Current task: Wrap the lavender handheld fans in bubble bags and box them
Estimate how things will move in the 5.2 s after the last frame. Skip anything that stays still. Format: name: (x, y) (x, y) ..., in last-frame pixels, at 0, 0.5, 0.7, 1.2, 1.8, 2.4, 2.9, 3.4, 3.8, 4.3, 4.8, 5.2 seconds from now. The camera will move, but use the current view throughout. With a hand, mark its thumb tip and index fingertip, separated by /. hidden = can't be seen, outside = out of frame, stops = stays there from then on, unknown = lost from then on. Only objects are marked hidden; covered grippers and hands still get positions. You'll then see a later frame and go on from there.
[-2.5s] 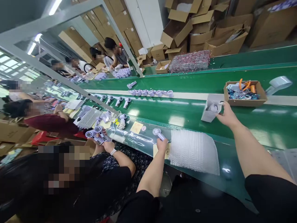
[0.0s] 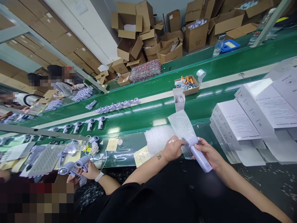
small white product box: hidden hidden hidden hidden (233, 140) (190, 134) (191, 128) (185, 123) (164, 100) (177, 104) stops
lavender handheld fan: (199, 154) (200, 154) (202, 158) (201, 160) (178, 151) (182, 128) (185, 129) (183, 127) hidden hidden hidden hidden
clear bubble bag: (183, 129) (187, 131) (191, 141) (201, 159) (178, 147) (180, 122) (184, 127) (181, 127) hidden hidden hidden hidden
clear bubble bag: hidden hidden hidden hidden (193, 148) (193, 148) (193, 148) (193, 148) (193, 148) (193, 148) (193, 147) (182, 152)
left hand: (181, 144)/(185, 144) (192, 150)/(193, 148) (191, 144)/(188, 139) (188, 151)/(187, 140) (177, 143)/(175, 139) (169, 121)/(168, 121) (190, 136)/(189, 126) (182, 136)/(182, 128) (168, 148)/(170, 153) (168, 159)/(170, 163) (186, 169)/(185, 159) (176, 159)/(177, 157)
right hand: (195, 146)/(196, 140) (197, 145)/(200, 143) (200, 147)/(202, 148) (216, 163)/(215, 170) (230, 149)/(237, 145) (192, 141)/(191, 133) (187, 138)/(190, 129) (185, 132)/(187, 122) (169, 105)/(167, 98) (181, 122)/(184, 117) (194, 136)/(195, 134) (187, 136)/(187, 137)

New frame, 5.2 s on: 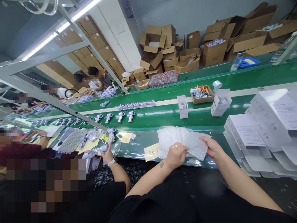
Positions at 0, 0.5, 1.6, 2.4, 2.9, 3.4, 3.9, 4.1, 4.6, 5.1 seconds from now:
lavender handheld fan: hidden hidden hidden (145, 138) (145, 138) (142, 139) (160, 138) (166, 152) (189, 154) (202, 155)
clear bubble bag: (195, 146) (185, 147) (174, 145) (179, 144) (151, 156) (135, 156) (128, 138) (148, 133) (179, 133) (188, 127)
left hand: (188, 151)/(189, 151) (173, 143)/(173, 147) (159, 140)/(159, 139) (173, 152)/(170, 156) (134, 161)/(135, 167) (127, 166)/(129, 171) (137, 145)/(138, 143) (155, 141)/(156, 140) (176, 140)/(178, 141) (187, 151)/(190, 150)
right hand: (200, 136)/(200, 136) (195, 133)/(196, 134) (191, 138)/(191, 136) (190, 141)/(190, 139) (167, 135)/(165, 135) (142, 144)/(139, 139) (158, 137)/(158, 135) (167, 151)/(163, 149) (187, 152)/(183, 145) (199, 149)/(199, 142)

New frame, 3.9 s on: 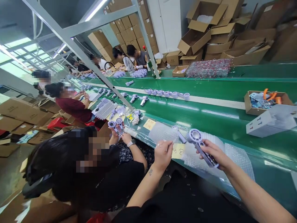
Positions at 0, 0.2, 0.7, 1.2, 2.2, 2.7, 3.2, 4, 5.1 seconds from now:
small white product box: hidden hidden hidden hidden hidden outside outside (284, 168) (248, 117)
lavender handheld fan: (202, 147) (215, 175) (252, 194) (276, 206) outside (273, 191) (247, 141) (287, 166) hidden
lavender handheld fan: (180, 134) (180, 134) (180, 134) (180, 134) (180, 134) (180, 134) (180, 134) (180, 134) (208, 139)
clear bubble bag: (163, 134) (189, 137) (239, 157) (257, 155) outside (273, 191) (241, 137) (286, 165) hidden
left hand: (171, 144)/(172, 142) (195, 149)/(196, 148) (232, 164)/(232, 165) (247, 186)/(251, 186) outside/(296, 181) (270, 195)/(269, 179) (236, 134)/(228, 132) (288, 172)/(296, 165) unknown
right hand: (201, 146)/(197, 142) (219, 176)/(209, 167) (251, 192)/(238, 173) (275, 197)/(268, 180) outside outside outside (264, 172)/(274, 162) (243, 129)/(244, 122)

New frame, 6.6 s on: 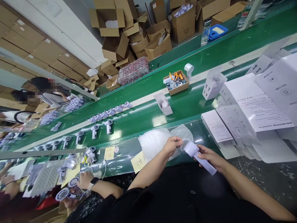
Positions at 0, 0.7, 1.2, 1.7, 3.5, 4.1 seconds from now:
small white product box: hidden hidden hidden hidden (204, 132) (183, 126)
lavender handheld fan: (200, 157) (194, 171) (191, 174) (190, 172) (157, 151) (170, 148)
clear bubble bag: (182, 136) (181, 134) (186, 137) (187, 140) (158, 142) (173, 134)
left hand: (184, 143)/(185, 144) (177, 157)/(182, 155) (183, 151)/(183, 145) (181, 145)/(183, 144) (148, 145)/(149, 140) (168, 137)/(168, 133)
right hand: (198, 154)/(193, 145) (193, 157)/(192, 150) (192, 157)/(193, 151) (190, 157)/(193, 153) (197, 149)/(203, 148) (184, 143)/(184, 138)

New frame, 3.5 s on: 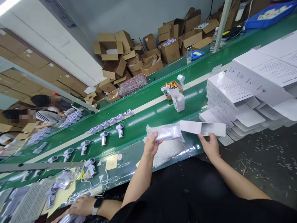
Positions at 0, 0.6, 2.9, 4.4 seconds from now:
small white product box: (202, 129) (184, 126) (174, 102) (174, 102)
lavender handheld fan: (167, 133) (178, 123) hidden hidden
lavender handheld fan: hidden hidden (140, 146) (197, 143)
clear bubble bag: (165, 133) (177, 123) hidden hidden
clear bubble bag: hidden hidden (167, 140) (177, 128)
left hand: (158, 133)/(157, 132) (174, 125)/(173, 123) (145, 148)/(148, 150) (183, 140)/(185, 140)
right hand: (199, 134)/(204, 134) (187, 133)/(187, 128) (175, 145)/(175, 145) (192, 138)/(191, 133)

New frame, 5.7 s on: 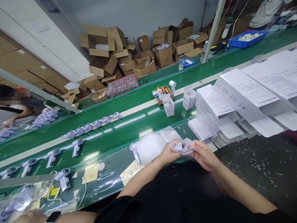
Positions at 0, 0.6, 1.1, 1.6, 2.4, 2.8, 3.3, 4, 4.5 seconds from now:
small white product box: (200, 129) (194, 139) (175, 127) (173, 123) (154, 113) (158, 110) stops
lavender handheld fan: (182, 147) (161, 140) (166, 126) (170, 124) hidden hidden hidden hidden hidden
lavender handheld fan: (135, 152) (135, 152) (135, 152) (135, 152) (134, 153) (162, 144) (201, 158) (197, 150) (190, 155)
clear bubble bag: (182, 147) (159, 140) (164, 125) (169, 124) hidden hidden hidden hidden hidden
clear bubble bag: (170, 135) (170, 135) (170, 135) (170, 135) (170, 135) (170, 135) (177, 133) (177, 130) (186, 146)
left hand: (184, 157)/(181, 142) (152, 138)/(153, 138) (163, 129)/(159, 124) (177, 131)/(174, 123) (138, 158)/(137, 160) (160, 148)/(164, 152) (183, 148)/(184, 148) (187, 150)/(189, 149) (186, 145)/(186, 146)
right hand: (194, 144)/(194, 146) (190, 146)/(194, 145) (175, 134)/(174, 130) (174, 133)/(174, 128) (155, 115)/(155, 107) (168, 139)/(166, 141) (198, 153)/(198, 149) (192, 145)/(191, 141) (193, 149)/(196, 151)

